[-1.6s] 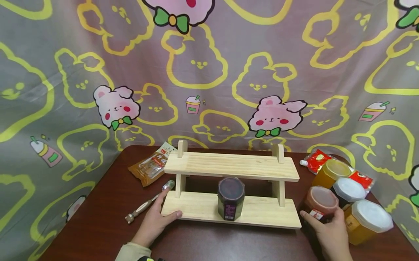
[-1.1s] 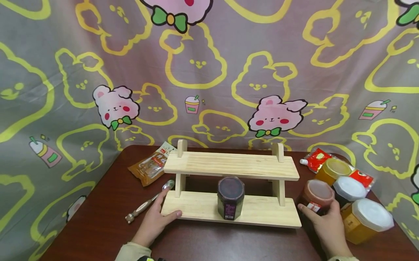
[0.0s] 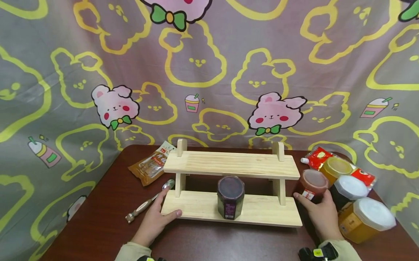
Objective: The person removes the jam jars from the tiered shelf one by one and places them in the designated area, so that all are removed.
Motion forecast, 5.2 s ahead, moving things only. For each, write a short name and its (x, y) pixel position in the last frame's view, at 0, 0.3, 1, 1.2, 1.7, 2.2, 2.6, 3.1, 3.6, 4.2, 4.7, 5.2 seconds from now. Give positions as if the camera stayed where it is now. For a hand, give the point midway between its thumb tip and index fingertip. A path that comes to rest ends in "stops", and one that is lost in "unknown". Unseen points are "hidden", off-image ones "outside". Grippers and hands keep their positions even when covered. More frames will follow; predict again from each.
red jam jar: (311, 186) (310, 184) (308, 178) (308, 177) (306, 172) stops
right hand: (307, 189) (306, 186) (305, 182) (304, 180) (303, 177) (304, 179) (308, 182) (311, 188) (312, 193) (312, 192) (302, 195) (287, 202)

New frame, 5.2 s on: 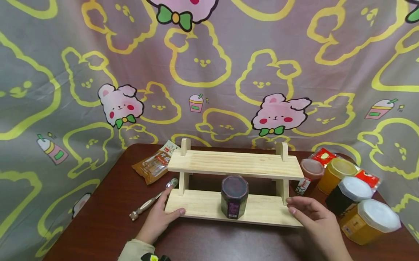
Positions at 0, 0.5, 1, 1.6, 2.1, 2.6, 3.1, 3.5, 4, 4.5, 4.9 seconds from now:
dark purple jam jar: (234, 196) (234, 196) (234, 196) (234, 196) (234, 196) (237, 197) (244, 198) (252, 199) (264, 201) (277, 203) (286, 204)
right hand: (290, 203) (268, 213) (250, 212) (236, 205) (228, 197) (230, 198) (237, 199) (245, 201) (257, 203) (270, 204) (279, 205)

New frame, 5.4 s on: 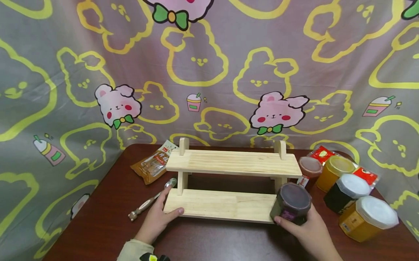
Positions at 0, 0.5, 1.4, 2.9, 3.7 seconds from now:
dark purple jam jar: (291, 204) (300, 208) (324, 208) (324, 211) (320, 201)
right hand: (283, 205) (291, 208) (316, 206) (319, 207) (316, 198)

